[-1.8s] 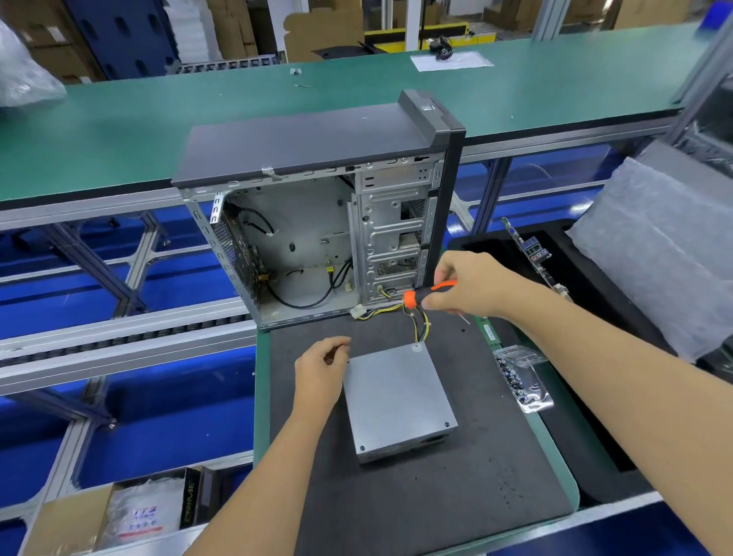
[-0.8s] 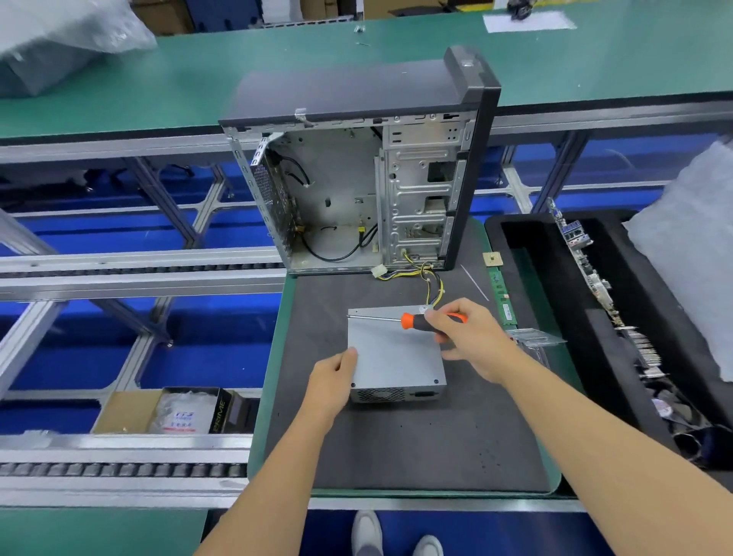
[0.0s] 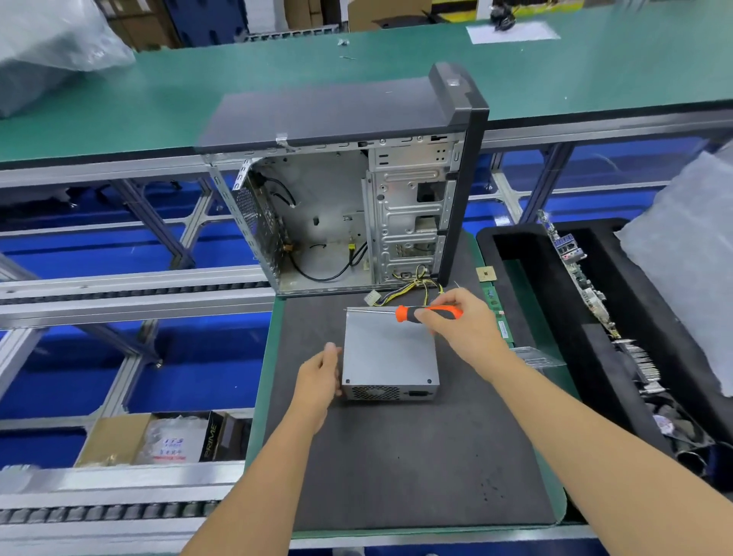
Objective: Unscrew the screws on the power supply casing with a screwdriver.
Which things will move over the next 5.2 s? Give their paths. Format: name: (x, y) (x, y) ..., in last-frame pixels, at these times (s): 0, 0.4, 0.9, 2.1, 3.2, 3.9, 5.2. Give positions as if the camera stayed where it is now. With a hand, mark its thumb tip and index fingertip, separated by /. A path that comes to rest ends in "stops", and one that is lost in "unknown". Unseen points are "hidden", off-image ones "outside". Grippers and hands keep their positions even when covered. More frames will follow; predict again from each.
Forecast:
orange and black screwdriver: (402, 313) (389, 336) (390, 333) (378, 329) (341, 349) stops
left hand: (332, 345)/(350, 360) (337, 371)/(343, 371) (345, 378)/(345, 376) (345, 379)/(344, 376) (345, 381)/(344, 377) (344, 380)/(346, 382) (345, 385)/(342, 393)
right hand: (416, 308)/(433, 306) (395, 303)/(414, 301) (399, 299)/(418, 297) (379, 294)/(402, 289) (327, 342)/(340, 321) (333, 357)/(337, 306) (320, 317)/(344, 289)

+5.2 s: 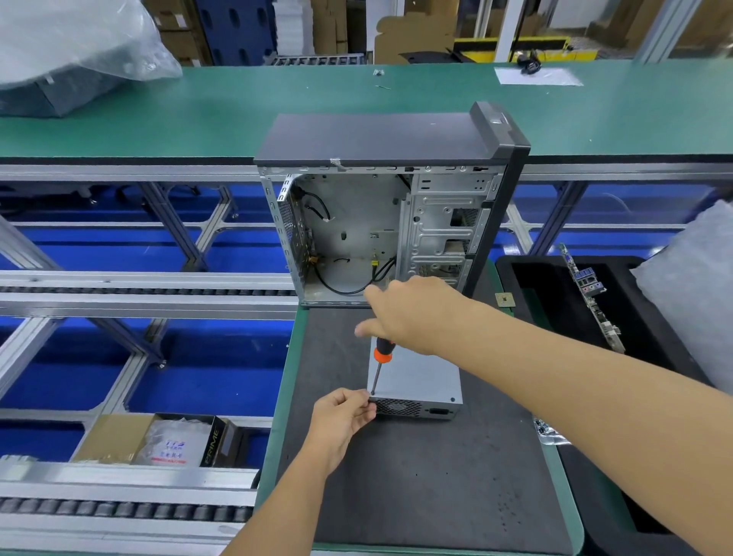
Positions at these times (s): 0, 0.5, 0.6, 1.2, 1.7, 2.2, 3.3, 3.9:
right hand: (362, 327)/(385, 303) (363, 345)/(359, 318) (345, 351)/(368, 321) (371, 348)/(374, 318) (360, 341)/(378, 316) (375, 329)/(379, 310) (377, 342)/(376, 318) (383, 333)/(371, 314)

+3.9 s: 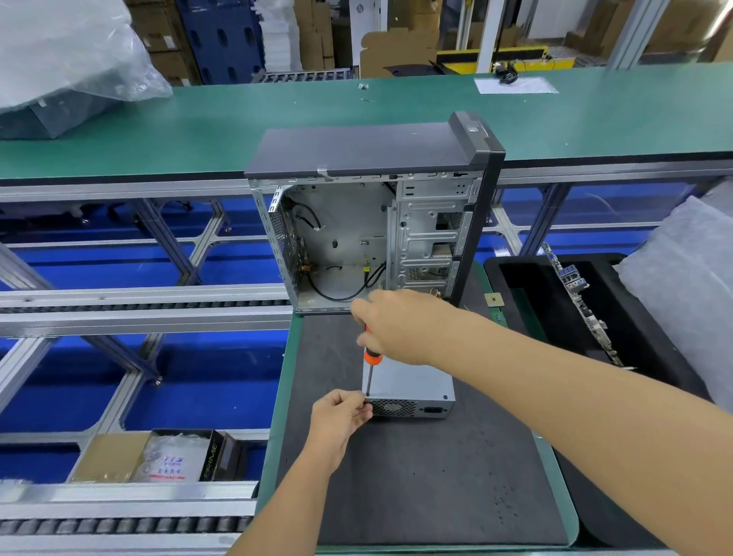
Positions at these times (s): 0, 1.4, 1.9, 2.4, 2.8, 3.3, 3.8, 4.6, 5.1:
orange and black screwdriver: (373, 358) (381, 357) (373, 358) (382, 359) (381, 356) (381, 357) (376, 360) (392, 352) (455, 348)
left hand: (361, 399)/(360, 403) (362, 398)/(361, 402) (362, 399)/(361, 403) (362, 399)/(361, 404) (363, 399)/(362, 403) (363, 399)/(361, 404) (363, 399)/(362, 402) (369, 393)/(369, 392) (387, 362)/(391, 365)
right hand: (374, 333)/(362, 316) (361, 347)/(389, 313) (374, 351)/(367, 323) (366, 348)/(388, 319) (383, 332)/(372, 317) (384, 361)/(381, 324) (354, 352)/(377, 318) (388, 322)/(407, 317) (454, 318)/(471, 313)

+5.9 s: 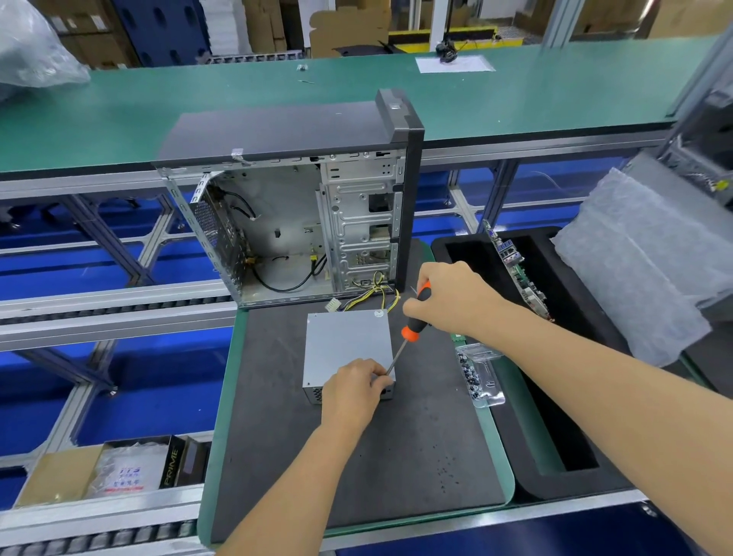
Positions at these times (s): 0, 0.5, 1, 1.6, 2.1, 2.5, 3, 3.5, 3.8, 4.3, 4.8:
orange and black screwdriver: (410, 334) (406, 332) (403, 333) (383, 346) (392, 340) (394, 338) (389, 342) (393, 340) (396, 340) (397, 340) (389, 347)
left hand: (388, 372)/(381, 372) (388, 368)/(383, 370) (389, 369)/(382, 371) (390, 377)/(380, 380) (372, 364)/(364, 346) (366, 363)/(354, 342) stops
right hand: (406, 302)/(424, 295) (398, 303)/(416, 291) (395, 302)/(413, 289) (364, 333)/(367, 306) (364, 331)/(392, 297) (379, 315)/(386, 286) (376, 328)/(380, 302) (368, 327)/(391, 288) (375, 335)/(394, 289) (384, 317)/(391, 293) (381, 338)/(372, 307)

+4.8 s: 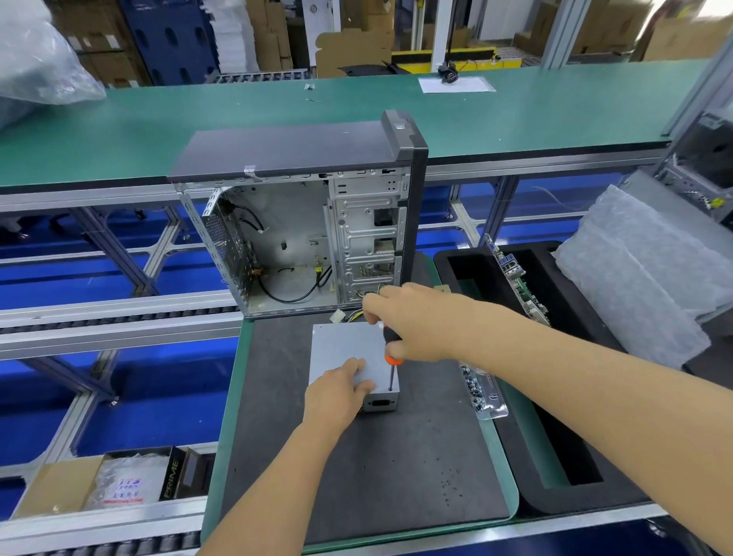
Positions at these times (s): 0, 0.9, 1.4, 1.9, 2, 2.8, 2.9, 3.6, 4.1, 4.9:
right hand: (387, 349)/(378, 319) (391, 335)/(384, 308) (383, 325)/(380, 306) (385, 357)/(376, 313) (372, 352)/(394, 309) (388, 330)/(403, 307) (394, 343)/(387, 319) (377, 339)/(392, 315) (374, 340)/(398, 310) (383, 338)/(381, 319)

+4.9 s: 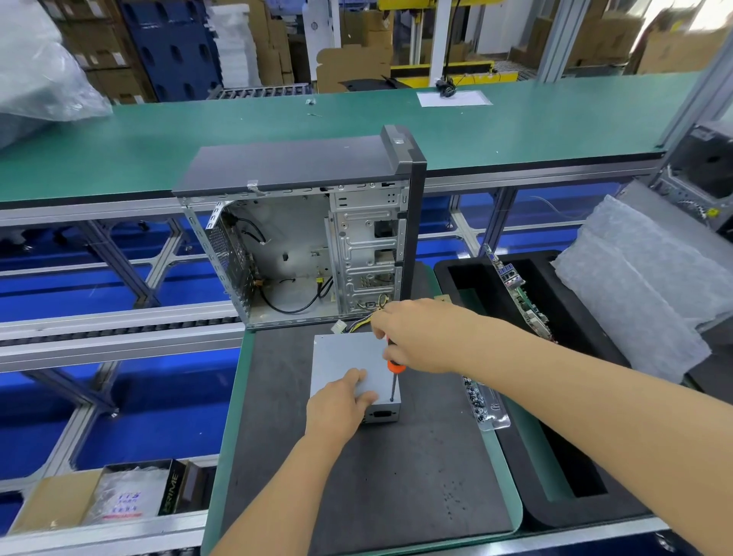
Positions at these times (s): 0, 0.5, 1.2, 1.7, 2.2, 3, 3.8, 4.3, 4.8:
orange and black screwdriver: (396, 366) (398, 365) (396, 367) (401, 366) (400, 364) (410, 353) (426, 363) (410, 383) (412, 333)
left hand: (372, 385)/(360, 369) (371, 385)/(360, 368) (371, 385)/(359, 368) (371, 386)/(359, 372) (372, 385)/(361, 368) (387, 395)/(389, 396) (289, 368)/(301, 378) (326, 415)/(322, 425) (332, 370)/(307, 413)
right hand: (384, 349)/(382, 330) (397, 363)/(383, 330) (394, 353)/(378, 329) (385, 365)/(385, 320) (390, 340)/(384, 320) (404, 327)/(418, 314) (417, 384)/(422, 394) (395, 406)/(392, 402) (401, 355)/(420, 372)

